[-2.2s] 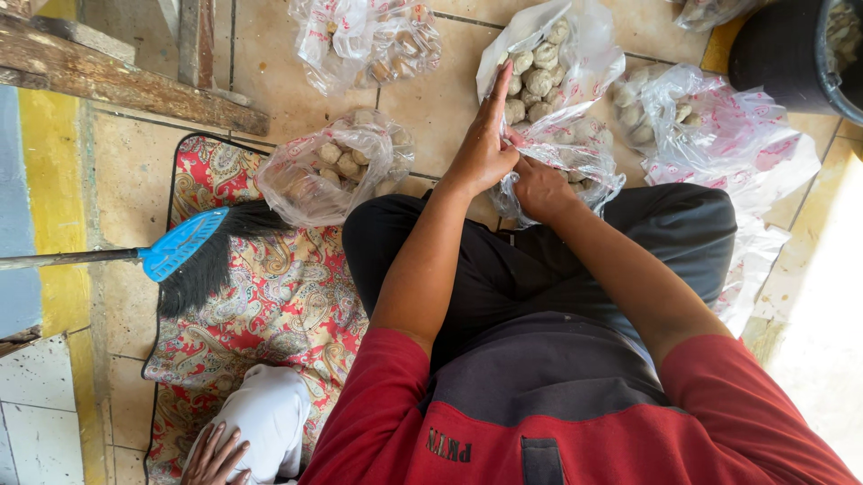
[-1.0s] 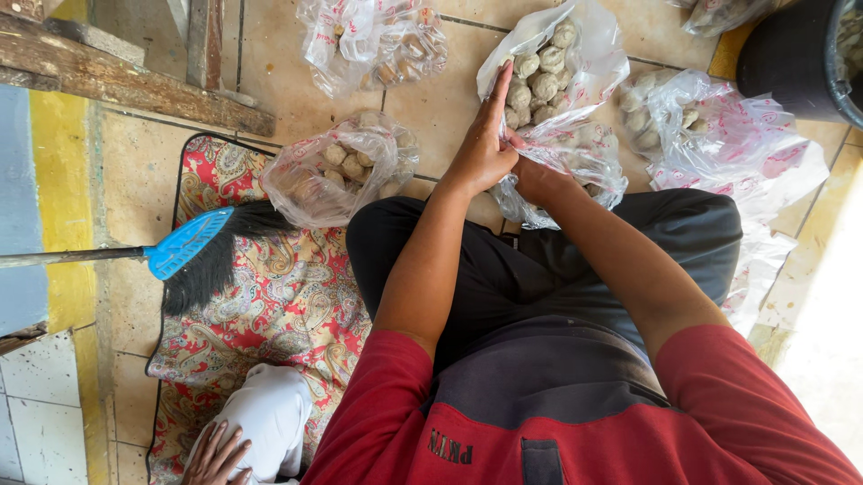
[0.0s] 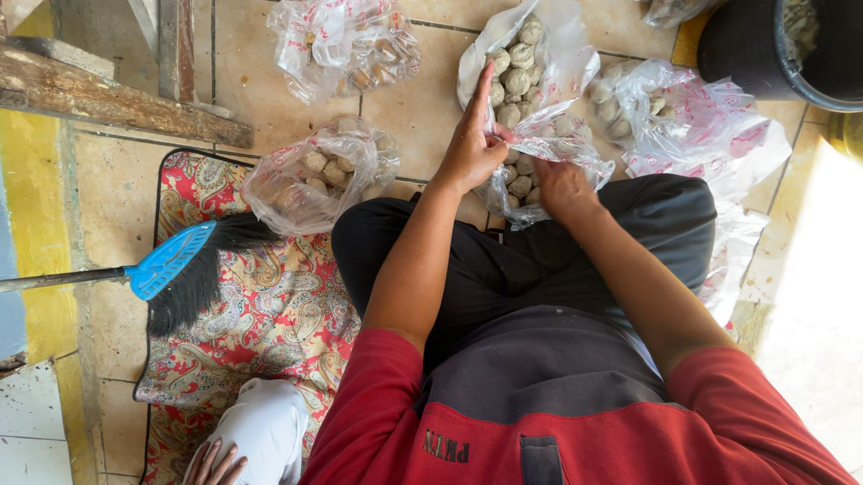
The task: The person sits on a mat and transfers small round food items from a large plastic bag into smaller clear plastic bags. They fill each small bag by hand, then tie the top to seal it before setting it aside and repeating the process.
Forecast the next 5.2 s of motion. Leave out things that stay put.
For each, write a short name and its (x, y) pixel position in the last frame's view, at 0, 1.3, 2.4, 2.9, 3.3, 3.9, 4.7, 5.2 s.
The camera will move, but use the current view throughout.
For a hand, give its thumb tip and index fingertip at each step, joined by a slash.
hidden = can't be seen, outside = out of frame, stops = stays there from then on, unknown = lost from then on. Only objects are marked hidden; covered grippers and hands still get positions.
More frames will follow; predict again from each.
right hand: (546, 176)/(535, 154) (572, 119)/(592, 89) (513, 194)/(506, 171) (487, 185)/(481, 169) (543, 165)/(516, 149) (518, 193)/(509, 177) (475, 179)/(463, 156) (538, 120)/(546, 88)

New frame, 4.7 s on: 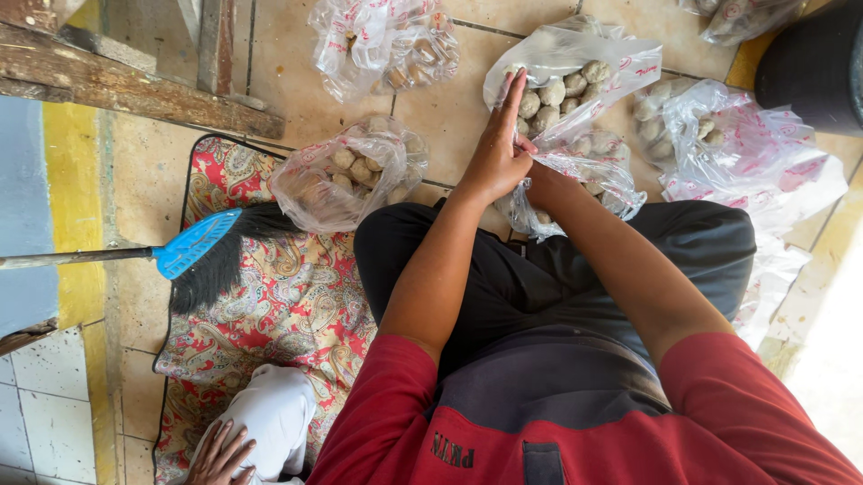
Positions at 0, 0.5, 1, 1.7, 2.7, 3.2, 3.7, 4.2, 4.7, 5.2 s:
clear plastic bag with red print holding meatballs: (566, 84) (579, 81) (575, 88) (573, 81) (573, 81) (575, 79) (576, 79) (586, 81) stops
left hand: (522, 151)/(521, 70) (529, 156)/(533, 68) (528, 157)/(522, 68) (529, 160)/(529, 72) (529, 162)/(526, 72) (532, 161)/(530, 70) (541, 160)/(544, 75) (539, 160)/(546, 73) (545, 159)/(551, 73) (546, 164)/(553, 73)
right hand: (504, 186)/(494, 161) (578, 135)/(590, 101) (561, 192)/(557, 165) (547, 225)/(544, 202) (509, 174)/(493, 152) (552, 222)/(541, 209) (563, 80)/(570, 58) (669, 41)/outside (593, 72)/(650, 31) (633, 74)/(691, 61)

